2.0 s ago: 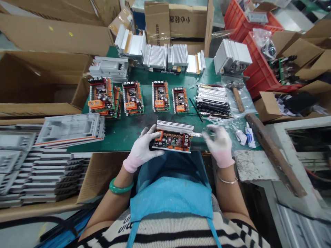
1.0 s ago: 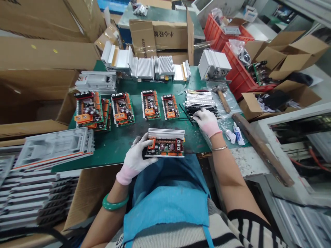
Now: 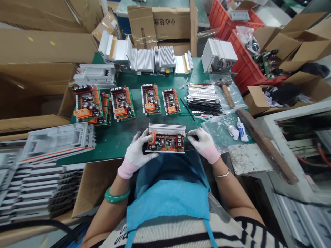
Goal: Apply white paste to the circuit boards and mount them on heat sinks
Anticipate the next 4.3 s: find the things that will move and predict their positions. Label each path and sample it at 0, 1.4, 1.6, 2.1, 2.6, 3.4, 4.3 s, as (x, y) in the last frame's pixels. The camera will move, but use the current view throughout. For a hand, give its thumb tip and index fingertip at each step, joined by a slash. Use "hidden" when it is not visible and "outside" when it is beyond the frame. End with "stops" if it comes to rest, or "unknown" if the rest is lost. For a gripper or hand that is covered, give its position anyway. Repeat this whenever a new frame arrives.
grey plastic cover: (57, 141) (57, 141) (57, 141) (51, 147) (103, 162) (166, 140) (165, 146)
left hand: (158, 152)/(151, 138) (161, 151)/(153, 137) (163, 151)/(154, 137) (94, 141)/(68, 139) (128, 177)/(116, 160) (164, 155)/(155, 129) (162, 165)/(158, 141)
right hand: (189, 137)/(188, 135) (189, 131)/(188, 132) (191, 127)/(189, 127) (197, 130)/(199, 120) (176, 155)/(178, 149) (186, 134)/(186, 125) (178, 154)/(174, 150)

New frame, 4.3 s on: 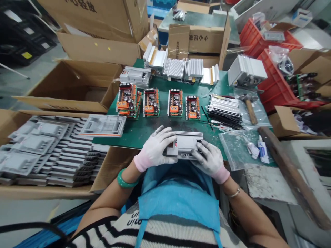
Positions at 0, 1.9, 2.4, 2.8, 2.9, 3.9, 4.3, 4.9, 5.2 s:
aluminium heat sink: (186, 135) outside hidden hidden hidden hidden hidden hidden hidden
grey plastic cover: (184, 146) outside outside hidden hidden hidden hidden hidden hidden
aluminium heat sink with yellow tape: (209, 75) (209, 75) (209, 75) (209, 75) (209, 75) (207, 73) (225, 75) (186, 144) (187, 141)
right hand: (193, 157)/(191, 152) outside outside outside (284, 142)/(304, 123) (211, 75)/(215, 77) (238, 78)/(234, 84) (200, 132)/(197, 130) (204, 122)/(203, 120)

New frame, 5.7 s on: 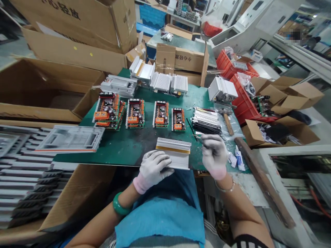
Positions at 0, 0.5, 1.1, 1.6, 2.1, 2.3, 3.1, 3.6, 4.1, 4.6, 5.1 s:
thin black strip: (199, 138) (184, 169) (182, 151) (175, 151) (175, 151) (170, 151) (200, 165) (196, 166) (182, 164) (181, 164) hidden
left hand: (174, 168)/(171, 163) (173, 168)/(172, 168) (177, 170)/(175, 167) (177, 171)/(175, 167) (177, 170)/(174, 167) (177, 171)/(174, 167) (175, 169)/(175, 166) (176, 168)/(175, 166) (170, 169)/(168, 164) (178, 170)/(176, 167) (161, 127)/(163, 118)
right hand: (200, 144)/(200, 143) (192, 171)/(191, 171) (195, 160)/(189, 157) (189, 156)/(182, 155) (189, 158)/(180, 156) (180, 158)/(172, 156) (216, 172)/(210, 170) (209, 170)/(205, 169) (194, 167)/(191, 165) (188, 166)/(190, 163) (195, 152)/(194, 152)

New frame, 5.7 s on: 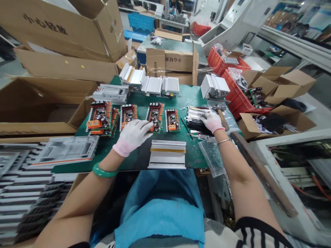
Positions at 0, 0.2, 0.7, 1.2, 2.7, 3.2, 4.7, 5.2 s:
aluminium heat sink with yellow tape: (168, 154) (168, 154) (168, 154) (170, 145) stops
orange and green circuit board: (155, 117) (161, 133) (169, 158) stops
thin white strip: hidden hidden (208, 132) (199, 151) (187, 155) (190, 154) hidden hidden
left hand: (151, 132)/(153, 126) (142, 147)/(150, 145) (151, 157)/(160, 159) (148, 158)/(158, 158) (160, 173)/(156, 154) stops
right hand: (201, 117)/(202, 117) (202, 117)/(203, 117) (211, 140)/(213, 137) (201, 158)/(201, 151) (189, 156)/(187, 156) (195, 153)/(197, 145) (191, 156)/(188, 155) (190, 154)/(186, 151)

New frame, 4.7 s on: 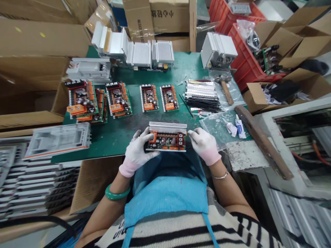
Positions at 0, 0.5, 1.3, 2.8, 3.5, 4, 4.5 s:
grey plastic cover: (58, 139) (58, 139) (58, 139) (58, 139) (58, 139) (63, 151) (165, 160)
left hand: (160, 152)/(153, 136) (160, 151)/(152, 136) (161, 147)/(152, 133) (156, 158)/(147, 143) (112, 146)/(95, 139) (78, 158)/(72, 149) (160, 183)/(161, 141)
right hand: (191, 135)/(188, 134) (190, 133)/(186, 131) (188, 129)/(188, 129) (187, 147)/(186, 143) (195, 148)/(195, 140) (195, 146)/(198, 136) (183, 151)/(181, 140)

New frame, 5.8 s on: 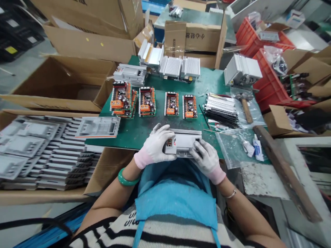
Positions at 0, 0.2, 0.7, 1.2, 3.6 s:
aluminium heat sink with yellow tape: (185, 133) (185, 131) (184, 141) (184, 132) hidden
grey plastic cover: (182, 145) (183, 143) (185, 131) (183, 143) hidden
left hand: (176, 157)/(175, 137) (176, 162)/(177, 136) (177, 149)/(175, 124) (175, 158)/(173, 151) unknown
right hand: (192, 156)/(188, 151) (191, 157)/(193, 148) (192, 150)/(196, 133) (191, 158)/(191, 154) outside

